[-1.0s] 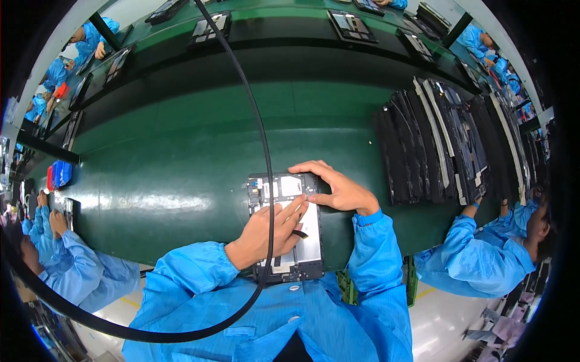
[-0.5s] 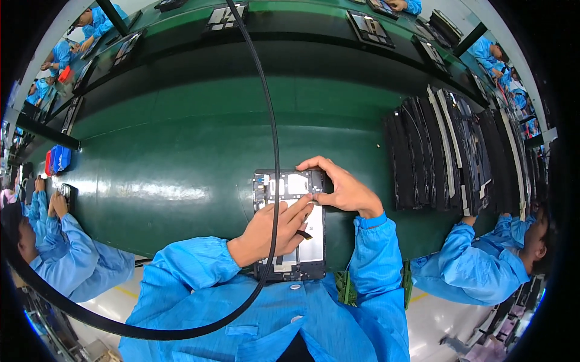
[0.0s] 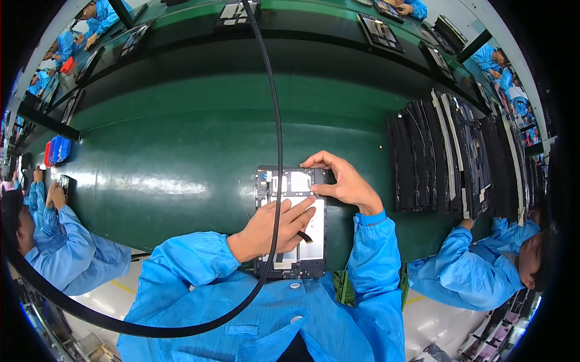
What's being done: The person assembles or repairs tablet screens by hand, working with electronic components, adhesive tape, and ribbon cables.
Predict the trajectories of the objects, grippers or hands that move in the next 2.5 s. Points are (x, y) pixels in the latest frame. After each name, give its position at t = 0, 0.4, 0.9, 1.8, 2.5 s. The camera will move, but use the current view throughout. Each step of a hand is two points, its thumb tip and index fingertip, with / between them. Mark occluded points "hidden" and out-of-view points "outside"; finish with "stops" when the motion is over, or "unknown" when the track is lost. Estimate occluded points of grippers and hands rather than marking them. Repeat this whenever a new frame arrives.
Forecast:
left hand: (294, 230)/(311, 209) (292, 234)/(311, 209) (294, 232)/(309, 210) (293, 230)/(296, 217) (301, 226)/(295, 219)
right hand: (311, 191)/(305, 166) (303, 186)/(303, 168) (300, 185)/(300, 170) (315, 198)/(300, 161) (319, 198)/(301, 166)

